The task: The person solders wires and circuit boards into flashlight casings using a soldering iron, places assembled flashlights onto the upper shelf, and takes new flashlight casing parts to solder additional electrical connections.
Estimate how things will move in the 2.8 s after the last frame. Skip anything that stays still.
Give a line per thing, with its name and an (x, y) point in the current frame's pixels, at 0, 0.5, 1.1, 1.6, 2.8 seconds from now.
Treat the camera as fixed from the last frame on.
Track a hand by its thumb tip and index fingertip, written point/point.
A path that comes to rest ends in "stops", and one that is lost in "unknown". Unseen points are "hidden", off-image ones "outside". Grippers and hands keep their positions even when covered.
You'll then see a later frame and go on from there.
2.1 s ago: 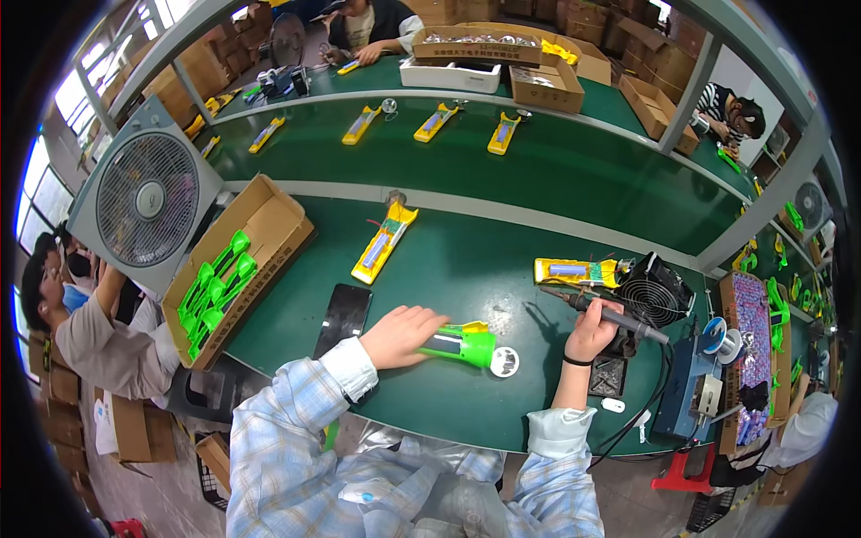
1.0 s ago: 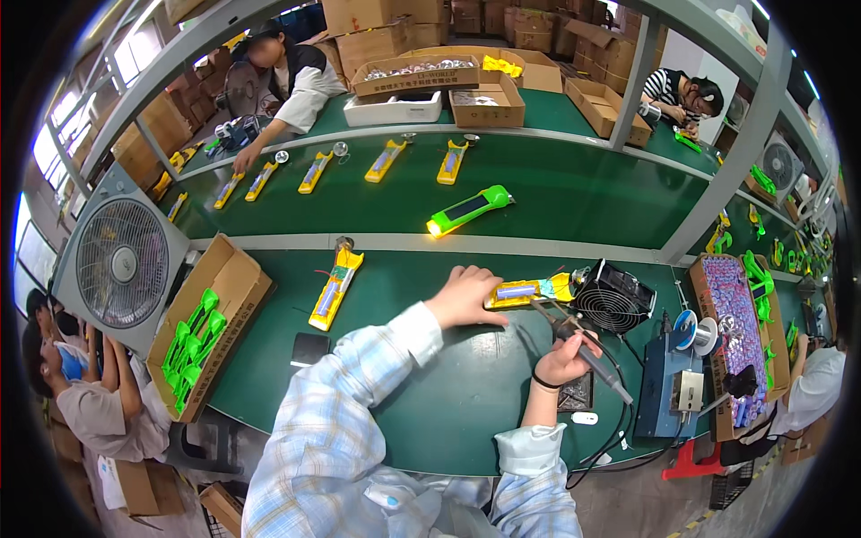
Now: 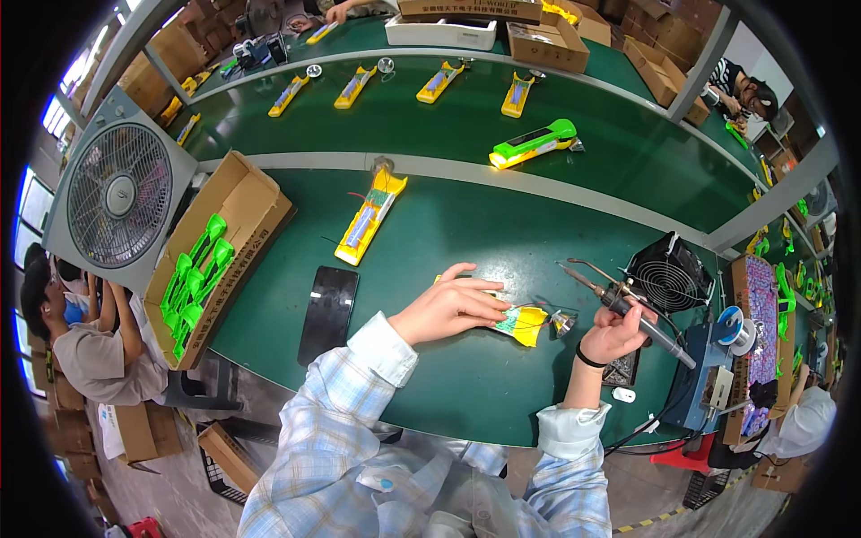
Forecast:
soldering iron with solder feeder: (632, 315) (620, 324) (607, 320) (606, 320) (598, 321)
right hand: (639, 310)/(633, 302) (625, 318)/(622, 313) (609, 314)/(609, 309) (606, 314)/(605, 308) (589, 313)/(591, 311)

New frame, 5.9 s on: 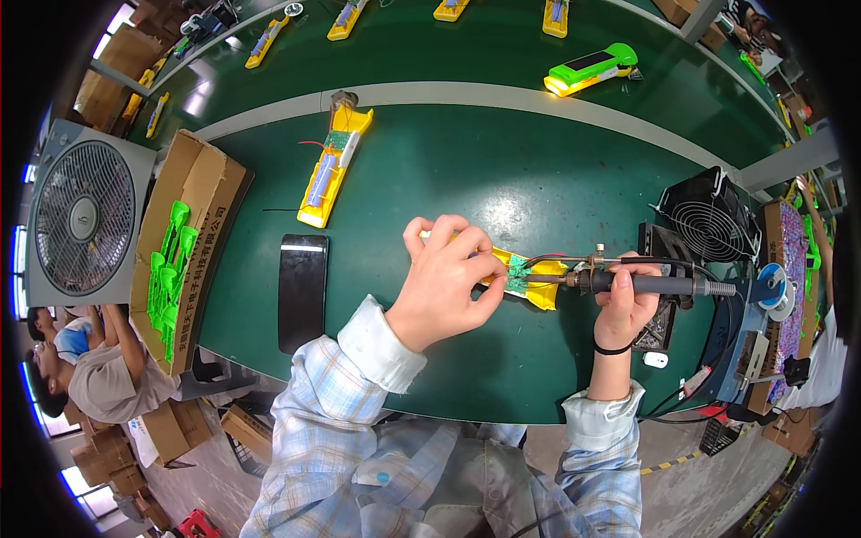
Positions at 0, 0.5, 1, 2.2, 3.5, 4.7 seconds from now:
right hand: (620, 272)/(623, 268) (618, 272)/(621, 268) (613, 277)/(620, 271) (643, 278)/(644, 271) (638, 274)/(637, 268) (622, 274)/(625, 273)

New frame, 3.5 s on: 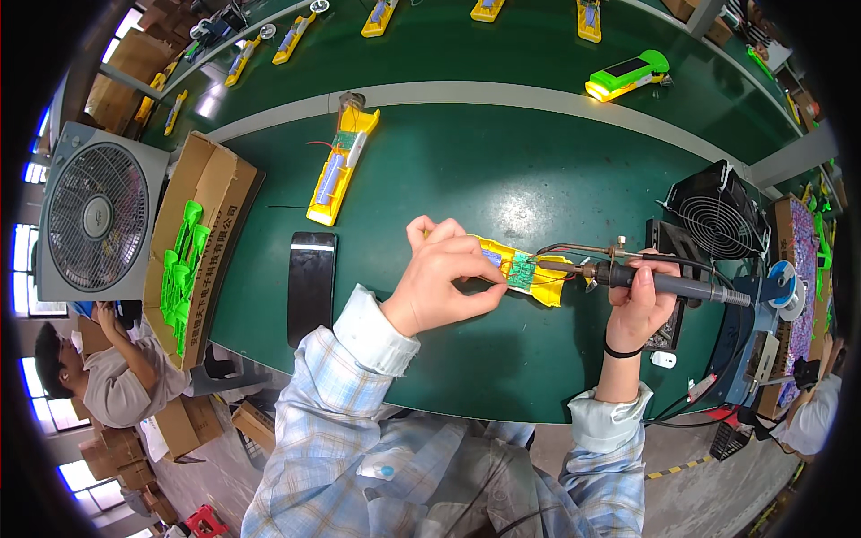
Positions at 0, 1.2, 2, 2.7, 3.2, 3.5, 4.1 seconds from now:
right hand: (643, 270)/(643, 264) (627, 270)/(630, 269) (629, 269)/(631, 266) (621, 270)/(626, 269) (618, 277)/(627, 272) (625, 280)/(631, 273) (617, 279)/(626, 272)

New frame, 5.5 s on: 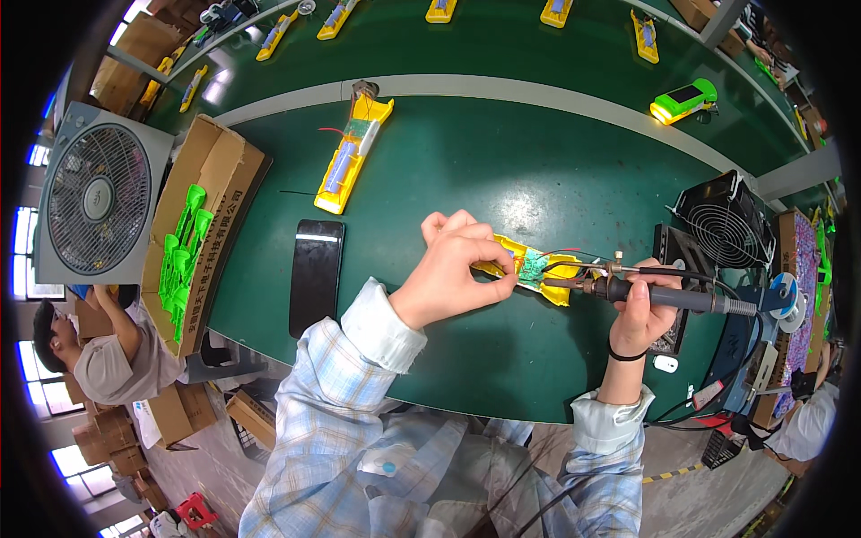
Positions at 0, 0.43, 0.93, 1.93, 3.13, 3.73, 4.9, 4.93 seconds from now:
soldering iron with solder feeder: (648, 293) (645, 292) (641, 304) (656, 302) (661, 292) (691, 285) (680, 270) (679, 270)
yellow flashlight casing with battery and circuit board: (509, 260) (509, 260) (510, 260) (510, 262) (500, 292) stops
green flashlight casing half: hidden hidden hidden hidden hidden hidden (170, 231) (151, 234)
left hand: (506, 281)/(501, 277) (506, 281)/(500, 276) (505, 282)/(502, 277) (504, 282)/(500, 277) (461, 221)/(460, 214) (443, 262)/(444, 233) (168, 225)/(162, 220) (150, 229)/(146, 224)
right hand: (635, 284)/(644, 277) (629, 283)/(638, 276) (621, 295)/(635, 284) (645, 295)/(650, 286) (664, 284)/(662, 276) (694, 274)/(684, 259) (686, 259)/(678, 258) (685, 259)/(677, 258)

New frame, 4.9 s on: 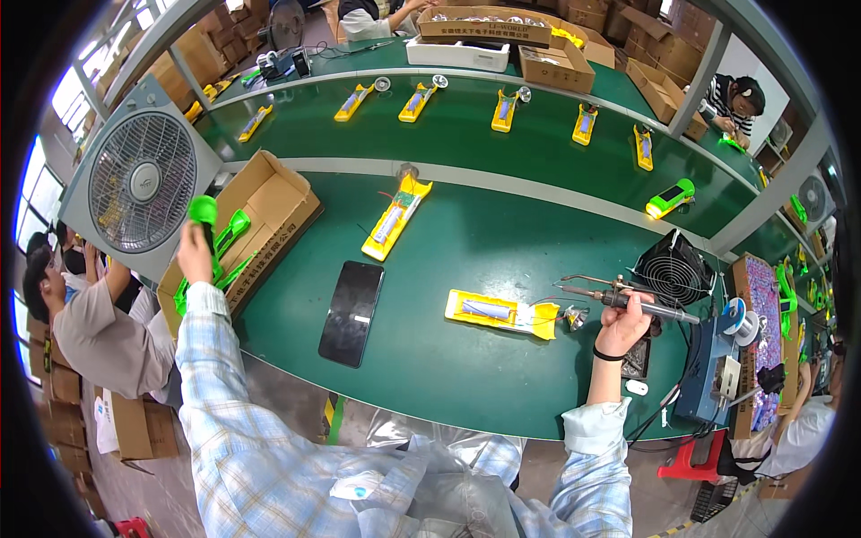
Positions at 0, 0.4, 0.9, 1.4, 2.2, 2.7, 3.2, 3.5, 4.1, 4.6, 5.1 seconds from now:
green flashlight casing half: (200, 234) (427, 234) (498, 249) (508, 270) (518, 278) stops
left hand: (201, 229)/(196, 223) (436, 225)/(441, 213) (501, 242)/(509, 230) (498, 283)/(510, 256) (542, 310)/(533, 303) (542, 313)/(550, 304) (551, 322)/(548, 317) (526, 302)/(526, 295) (529, 313)/(531, 309) (532, 321)/(523, 317) (535, 304)/(530, 300)
right hand: (638, 295)/(633, 296) (642, 298)/(635, 299) (641, 298)/(634, 298) (635, 294)/(625, 293) (648, 289)/(639, 286) (649, 292)/(639, 289) (652, 302)/(642, 299) (643, 298)/(634, 296) (654, 305)/(641, 302) stops

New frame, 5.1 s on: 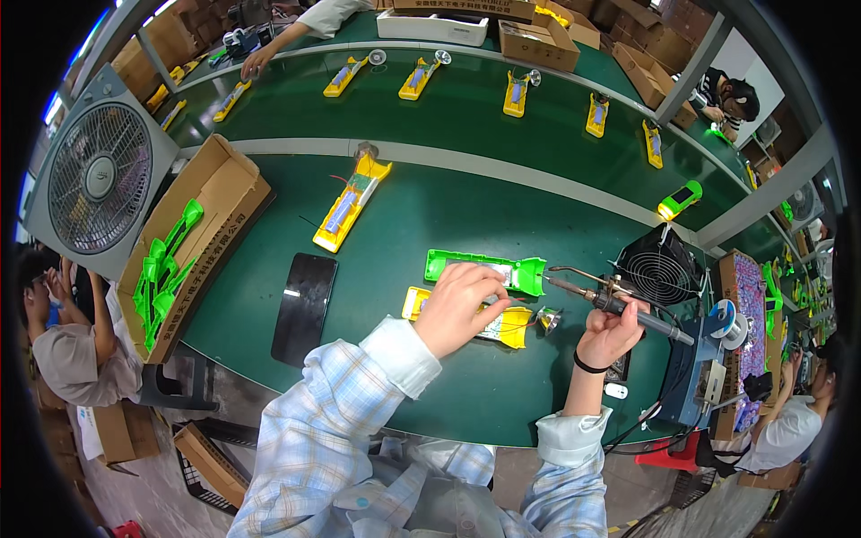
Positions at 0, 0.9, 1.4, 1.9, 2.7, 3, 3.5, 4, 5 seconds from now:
soldering iron with solder feeder: (624, 311) (623, 309) (619, 311) (613, 309) (603, 307) (599, 301) (597, 299) (597, 304) (599, 309)
green flashlight casing half: (484, 272) (487, 285) (486, 294) (489, 297) stops
left hand: (506, 303)/(501, 297) (497, 297)/(493, 293) (498, 310)/(496, 308) (494, 308)/(495, 305) stops
right hand: (640, 304)/(626, 301) (630, 299)/(619, 297) (614, 301)/(612, 300) (606, 300)/(605, 298) (589, 300)/(590, 301) (581, 295)/(583, 296) (578, 294)/(580, 295) (574, 299)/(579, 298) (576, 304)/(582, 301)

